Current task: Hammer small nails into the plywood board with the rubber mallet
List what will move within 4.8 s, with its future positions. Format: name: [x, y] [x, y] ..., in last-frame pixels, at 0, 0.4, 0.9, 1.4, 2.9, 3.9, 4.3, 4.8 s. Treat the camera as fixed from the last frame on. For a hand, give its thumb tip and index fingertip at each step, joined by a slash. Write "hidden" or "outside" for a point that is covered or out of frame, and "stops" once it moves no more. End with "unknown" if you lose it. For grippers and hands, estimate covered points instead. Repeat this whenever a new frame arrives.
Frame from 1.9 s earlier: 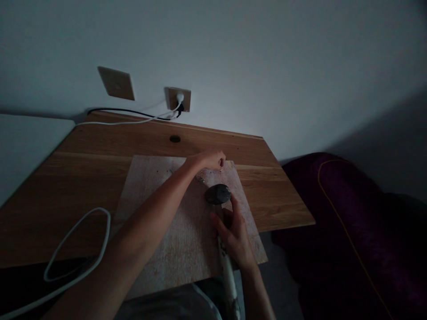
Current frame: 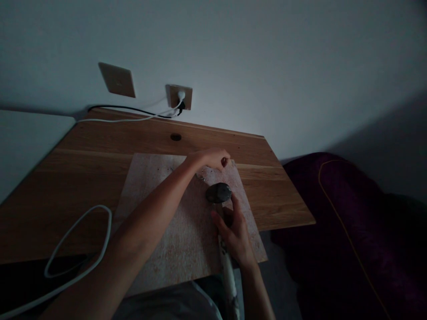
left hand: [220, 168]/[224, 169] [220, 169]/[223, 169] [222, 169]/[223, 169] [224, 165]/[225, 167] [229, 167]/[223, 173] [221, 171]/[228, 171] stops

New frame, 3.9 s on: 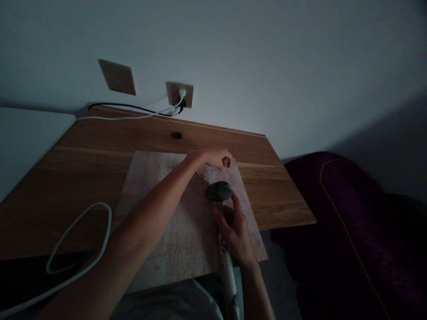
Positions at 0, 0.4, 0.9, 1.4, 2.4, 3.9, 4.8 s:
black rubber mallet with pale handle: [219, 194] [219, 194] [219, 194] [219, 194] [220, 194] [230, 194] [245, 160]
left hand: [222, 169]/[228, 170] [222, 170]/[230, 170] [222, 170]/[231, 168] [222, 170]/[229, 167] [220, 169]/[230, 169] [225, 172]/[223, 172] [225, 178]/[228, 165]
right hand: [215, 209]/[226, 189] [215, 208]/[225, 189] [215, 208]/[224, 189] [215, 208]/[224, 189] [214, 211]/[221, 194] [226, 211]/[227, 212] [238, 179]/[242, 184]

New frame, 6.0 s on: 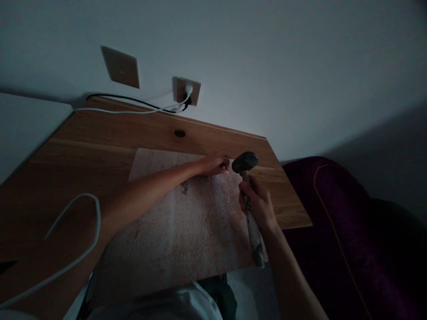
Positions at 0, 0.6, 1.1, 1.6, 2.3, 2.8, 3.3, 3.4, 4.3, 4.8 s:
black rubber mallet with pale handle: [244, 164] [243, 176] [243, 176] [243, 177] [243, 177] [243, 177] [243, 177] [242, 177] [243, 177] [238, 165]
small metal nail: hidden hidden hidden hidden [210, 175] [218, 170] [218, 164] stops
left hand: [226, 172]/[225, 172] [232, 167]/[231, 160] [222, 108]/[235, 127] [261, 93]/[284, 127] [201, 177]/[206, 178] [210, 173]/[215, 176] [214, 166]/[215, 170] [214, 166]/[214, 169] [217, 170]/[215, 169] [214, 175]/[221, 163]
right hand: [240, 181]/[241, 184] [239, 190]/[240, 198] [238, 189]/[236, 195] [238, 188]/[235, 193] [237, 190]/[236, 196] [237, 190]/[237, 197] [238, 190]/[238, 198] [238, 190]/[238, 198] [237, 190]/[237, 198] [234, 181]/[233, 188]

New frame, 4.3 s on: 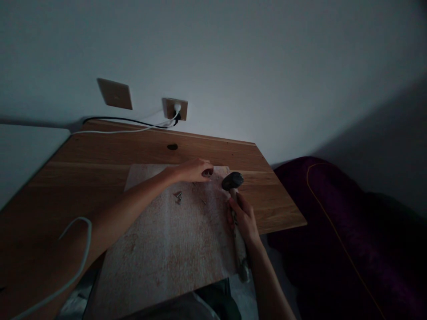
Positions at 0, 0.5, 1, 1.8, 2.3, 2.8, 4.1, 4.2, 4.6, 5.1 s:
black rubber mallet with pale handle: [232, 183] [226, 172] [225, 171] [217, 171] [222, 174] [220, 173] [223, 186] stops
left hand: [209, 179]/[208, 178] [207, 184]/[213, 171] [210, 180]/[206, 179] [207, 184]/[212, 172] [212, 181]/[212, 180] [210, 177]/[214, 180] [195, 175]/[198, 177] [195, 175]/[198, 177] [198, 177]/[198, 177] [203, 180]/[200, 178]
right hand: [228, 196]/[230, 204] [222, 188]/[224, 195] [223, 185]/[224, 192] [216, 185]/[218, 191] [220, 189]/[219, 193] [219, 187]/[221, 193] [220, 200]/[221, 208] stops

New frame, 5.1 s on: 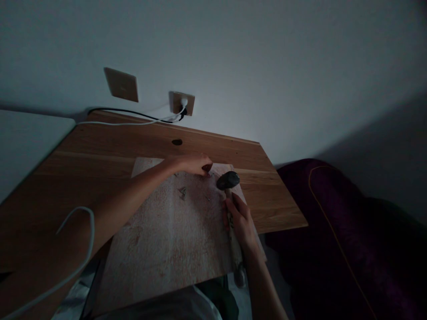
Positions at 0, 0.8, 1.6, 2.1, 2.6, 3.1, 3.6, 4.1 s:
black rubber mallet with pale handle: [228, 183] [228, 183] [220, 170] [222, 176] [222, 174] [220, 164] stops
small metal nail: [209, 172] [206, 172] [200, 154] [209, 171] stops
left hand: [207, 176]/[204, 175] [204, 178]/[204, 174] [201, 157]/[199, 160] [209, 175]/[203, 176] [206, 176]/[204, 175] [203, 177]/[205, 175] [204, 177]/[200, 174] [205, 175]/[206, 176]
right hand: [225, 197]/[225, 205] [224, 197]/[225, 205] [216, 185]/[218, 194] [220, 191]/[221, 200] [220, 188]/[221, 197] [218, 179]/[219, 184] [215, 182]/[217, 189] [217, 181]/[218, 188]

